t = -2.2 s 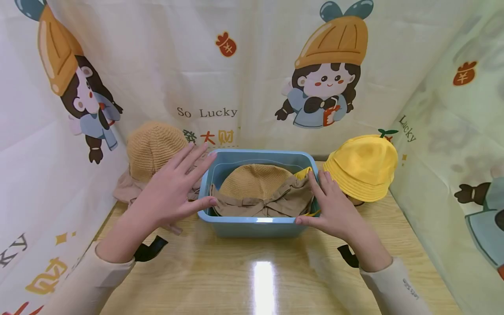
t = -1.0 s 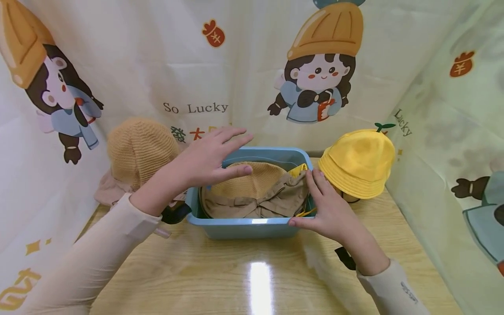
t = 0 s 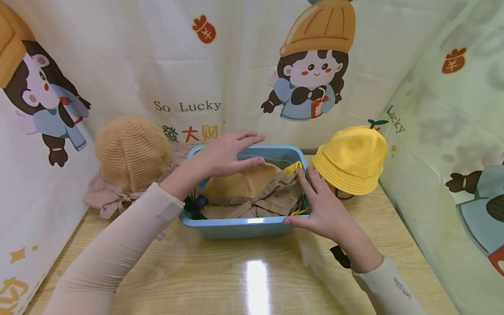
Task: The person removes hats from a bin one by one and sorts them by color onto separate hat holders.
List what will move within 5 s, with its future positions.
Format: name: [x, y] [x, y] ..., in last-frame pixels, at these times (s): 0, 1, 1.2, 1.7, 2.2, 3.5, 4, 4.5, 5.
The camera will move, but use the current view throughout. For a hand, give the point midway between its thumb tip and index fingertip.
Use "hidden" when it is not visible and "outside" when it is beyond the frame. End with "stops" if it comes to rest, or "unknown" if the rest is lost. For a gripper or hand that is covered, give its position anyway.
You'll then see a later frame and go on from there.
left hand: [264, 149] [267, 162] [266, 164] [265, 165] [264, 168] [246, 168] [250, 164] [240, 162] [245, 153]

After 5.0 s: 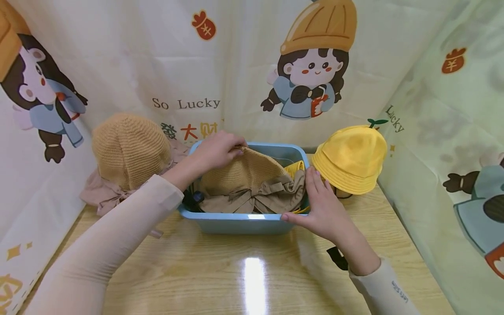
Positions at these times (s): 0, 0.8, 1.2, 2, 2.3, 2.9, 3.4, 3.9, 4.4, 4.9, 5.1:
tan straw hat with cloth brim: [244, 180] [236, 171] [235, 158] [224, 148] [208, 144] [168, 156] [126, 130] [114, 128] [125, 149] [125, 156] [121, 157]
left hand: [244, 151] [235, 134] [230, 119] [216, 95] [197, 87] [156, 86] [94, 37] [70, 50] [96, 97] [106, 113] [105, 113]
right hand: [297, 193] [294, 193] [291, 194] [294, 193] [295, 194] [294, 194] [295, 194] [293, 195] [241, 173] [159, 122] [152, 123]

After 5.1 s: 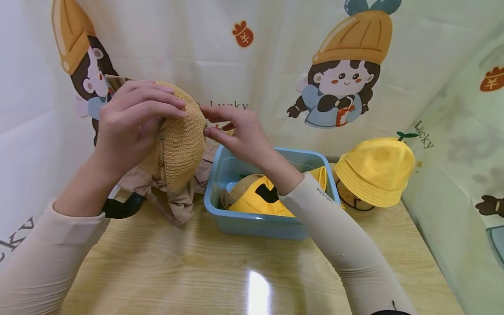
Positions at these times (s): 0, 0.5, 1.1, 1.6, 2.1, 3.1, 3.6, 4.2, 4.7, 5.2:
tan straw hat with cloth brim: [177, 144] [170, 139] [176, 139] [183, 146] [184, 139] [162, 130] [161, 132] [164, 134] [164, 140] [164, 143]
left hand: [168, 105] [150, 89] [181, 101] [190, 109] [162, 108] [119, 79] [123, 89] [132, 96] [135, 105] [136, 111]
right hand: [198, 119] [197, 117] [195, 113] [199, 118] [210, 112] [194, 102] [187, 106] [188, 113] [185, 120] [185, 125]

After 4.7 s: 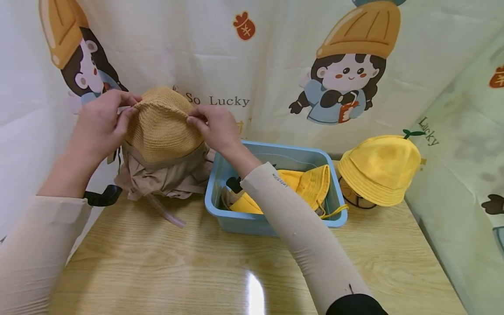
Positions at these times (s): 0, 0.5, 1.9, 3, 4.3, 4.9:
tan straw hat with cloth brim: [162, 139] [163, 142] [172, 150] [176, 150] [172, 152] [172, 152]
left hand: [131, 102] [133, 108] [165, 121] [165, 127] [163, 129] [162, 130]
right hand: [185, 117] [184, 122] [154, 103] [154, 111] stops

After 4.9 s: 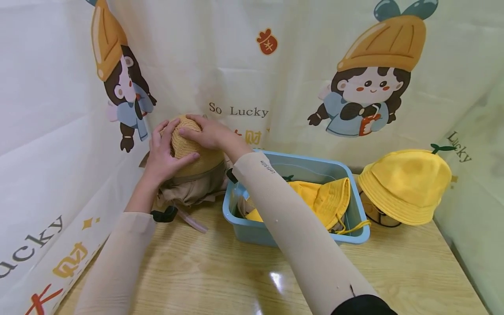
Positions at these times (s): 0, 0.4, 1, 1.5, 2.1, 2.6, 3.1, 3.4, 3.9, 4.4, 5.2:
yellow bucket hat: [312, 199] [312, 199] [312, 199] [312, 199] [312, 199] [312, 199] [312, 199] [312, 199] [312, 199] [312, 199] [295, 206]
left hand: [186, 137] [185, 136] [173, 141] [167, 145] [173, 150] [167, 148] [201, 152] [240, 185] [258, 212] unknown
right hand: [179, 121] [179, 120] [178, 122] [164, 123] [168, 132] [199, 131] [264, 138] [274, 146] [270, 162] [271, 173] [275, 196]

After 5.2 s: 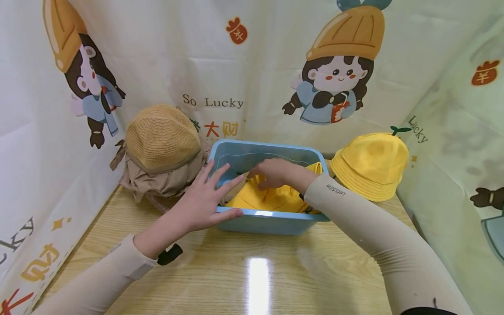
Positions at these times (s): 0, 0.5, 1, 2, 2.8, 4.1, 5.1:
yellow bucket hat: [272, 193] [272, 194] [271, 195] [272, 191] [280, 189] [292, 176] [324, 153]
right hand: [252, 185] [252, 187] [257, 184] [261, 176] [275, 169] [289, 148] [333, 118]

